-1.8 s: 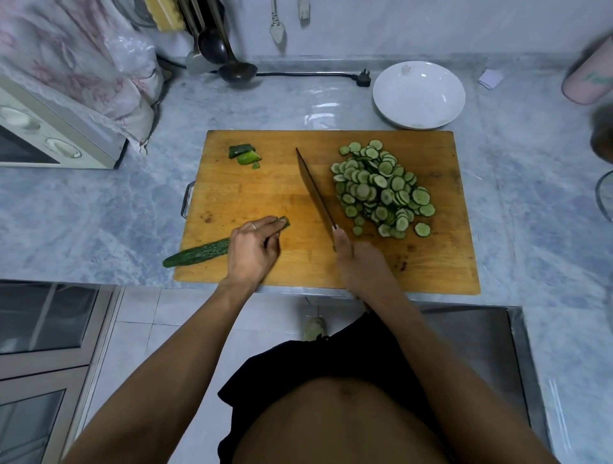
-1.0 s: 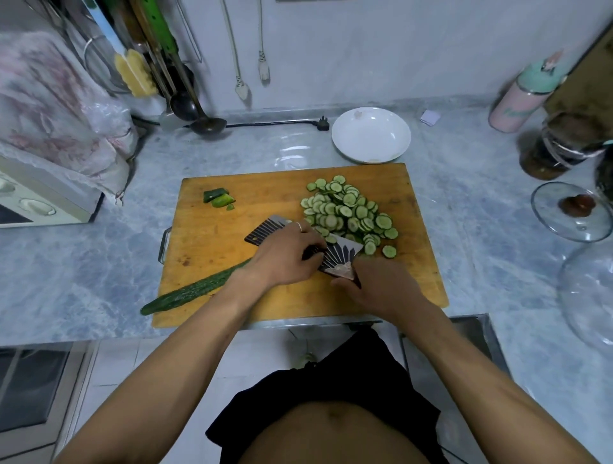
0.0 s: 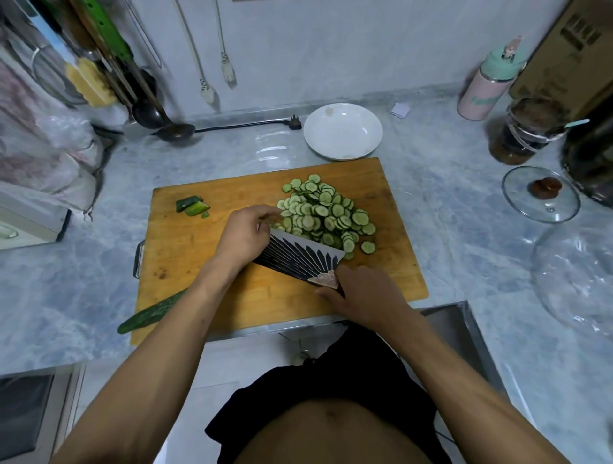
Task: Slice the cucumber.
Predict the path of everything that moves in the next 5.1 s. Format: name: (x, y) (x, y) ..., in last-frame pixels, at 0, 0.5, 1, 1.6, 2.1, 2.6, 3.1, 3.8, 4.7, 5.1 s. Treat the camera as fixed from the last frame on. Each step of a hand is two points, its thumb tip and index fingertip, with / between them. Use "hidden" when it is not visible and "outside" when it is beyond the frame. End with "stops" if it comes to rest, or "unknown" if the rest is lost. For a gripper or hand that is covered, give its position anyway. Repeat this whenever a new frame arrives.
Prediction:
kitchen cleaver: (302, 258) (282, 245) (251, 252) (237, 254) (234, 249) (236, 256) (232, 250) (236, 258) (233, 252) (234, 259)
long green cucumber: (170, 304) (170, 304) (181, 298) stops
left hand: (259, 223)/(278, 211) (221, 254)/(224, 245) (240, 270)/(243, 260) (242, 268)/(241, 263) (240, 268)/(241, 260) (241, 266)/(242, 264) (239, 268)/(242, 262) (238, 269)/(243, 263) stops
right hand: (315, 284)/(338, 278) (311, 276)/(332, 304) (279, 275)/(304, 304) (267, 281)/(284, 312) (263, 272)/(274, 301) (268, 285)/(287, 318) (260, 277)/(274, 307) (269, 290)/(285, 321) (262, 279)/(278, 310) (264, 288)/(284, 320)

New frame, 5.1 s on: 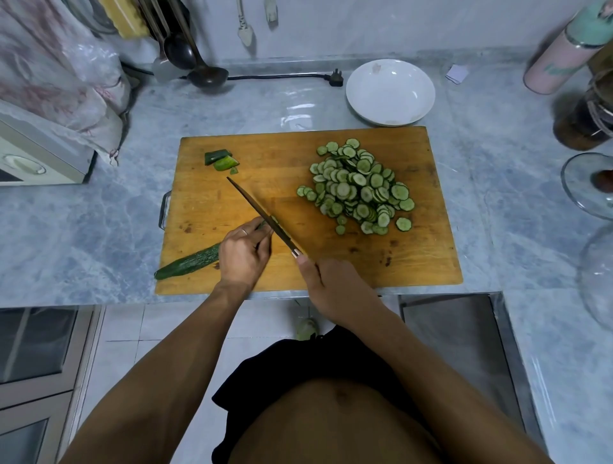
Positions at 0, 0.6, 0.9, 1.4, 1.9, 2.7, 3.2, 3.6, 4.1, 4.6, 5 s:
right hand: (297, 255)/(314, 289) (291, 245)/(305, 284) (295, 244)/(310, 283) (297, 258)/(314, 294) (289, 244)/(301, 282) (299, 257)/(315, 297) (294, 247)/(310, 287) (299, 246)/(315, 285) (295, 258)/(314, 295) (289, 245)/(302, 283) (293, 252)/(310, 291)

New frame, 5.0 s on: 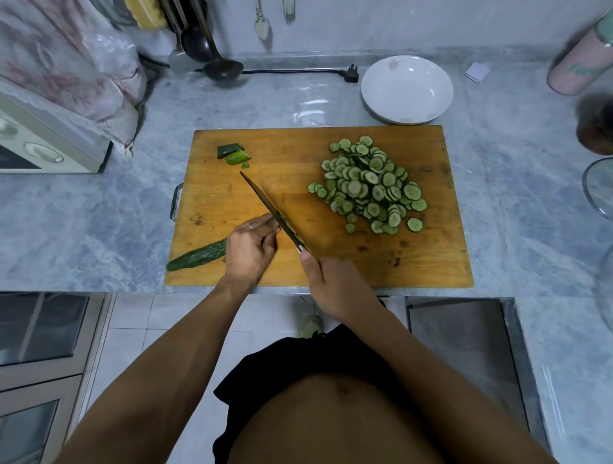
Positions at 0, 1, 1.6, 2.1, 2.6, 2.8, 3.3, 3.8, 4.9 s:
kitchen cleaver: (276, 214) (270, 211) (274, 218) (270, 218) (269, 214) (268, 213) (270, 215) (271, 220) (295, 200)
long green cucumber: (221, 249) (220, 248) (219, 250) (219, 249) (219, 249) (219, 248) (219, 252) (220, 254) (197, 255)
left hand: (271, 234)/(277, 228) (268, 234)/(276, 231) (272, 230)/(275, 229) (267, 232)/(274, 232) (268, 232)/(274, 232) (267, 233)/(274, 233) (268, 232)/(274, 227) (275, 236)/(268, 227) (274, 229)/(257, 201)
right hand: (301, 249)/(317, 288) (294, 246)/(306, 286) (298, 258)/(317, 296) (296, 259)/(312, 295) (296, 251)/(308, 285) (294, 250)/(307, 284) (297, 253)/(311, 287) (302, 260)/(318, 290) (323, 237)/(338, 275)

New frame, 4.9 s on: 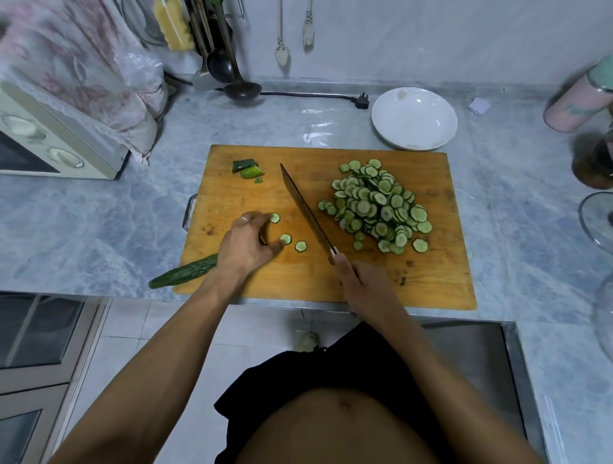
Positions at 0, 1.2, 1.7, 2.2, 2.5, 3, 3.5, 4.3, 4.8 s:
kitchen cleaver: (310, 216) (370, 189) (366, 193) (373, 221) (371, 226) (371, 227) (381, 229) (383, 235) (331, 219)
left hand: (285, 242)/(270, 215) (331, 224)/(322, 210) (321, 223)/(322, 210) (341, 222)/(360, 220) (349, 221)/(365, 205) (341, 222)/(357, 210) (360, 226)/(379, 217) (357, 220)/(381, 203) (269, 232)/(287, 222)
right hand: (336, 253)/(347, 290) (403, 224)/(413, 259) (402, 226)/(423, 253) (392, 248)/(414, 249) (387, 253)/(410, 253) (387, 255)/(412, 258) (392, 257)/(416, 259) (393, 262)/(416, 264) (358, 253)/(386, 275)

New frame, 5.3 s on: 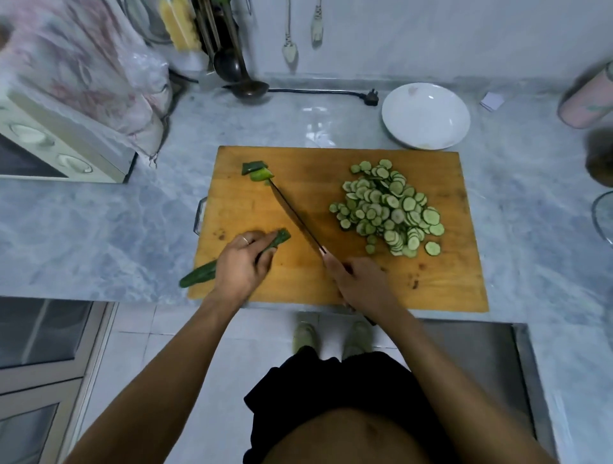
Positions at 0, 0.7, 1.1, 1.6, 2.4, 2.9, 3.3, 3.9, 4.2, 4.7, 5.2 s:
kitchen cleaver: (299, 222) (301, 225) (295, 228) (296, 226) (299, 220) (307, 225) (331, 240) (333, 242) (324, 235) (328, 242) (326, 241)
long green cucumber: (233, 260) (243, 253) (243, 252) (242, 252) (242, 251) (251, 259) (263, 271) stops
left hand: (269, 248)/(272, 234) (293, 241)/(296, 232) (295, 237)/(293, 234) (294, 237)/(295, 232) (295, 236)/(297, 231) (300, 242)/(302, 237) (312, 242)/(309, 238) (308, 245)/(307, 242) (309, 245)/(306, 240) (309, 250)/(308, 244) (305, 251)/(308, 243)
right hand: (326, 252)/(339, 289) (322, 262)/(337, 301) (319, 265)/(331, 308) (322, 263)/(334, 303) (322, 253)/(336, 295) (333, 252)/(344, 290) (362, 266)/(361, 302) (361, 270)/(381, 310) (349, 262)/(363, 302) (357, 270)/(372, 311) (350, 269)/(365, 307)

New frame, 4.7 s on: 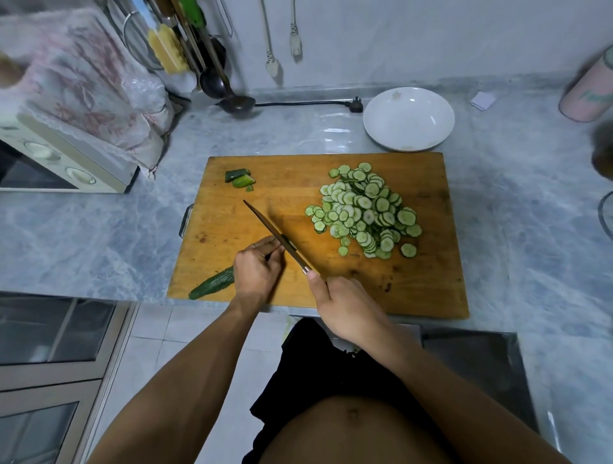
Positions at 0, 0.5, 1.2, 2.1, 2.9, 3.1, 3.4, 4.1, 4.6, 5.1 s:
kitchen cleaver: (281, 239) (281, 238) (283, 239) (277, 236) (278, 241) (275, 237) (274, 233) (291, 233) (276, 242) (282, 229)
right hand: (309, 266)/(325, 309) (305, 266)/(321, 306) (310, 265)/(327, 307) (300, 265)/(316, 305) (303, 272)/(322, 313) (299, 266)/(315, 308) (297, 263)/(311, 302) (318, 259)/(335, 303) (302, 272)/(321, 313) (304, 257)/(319, 298)

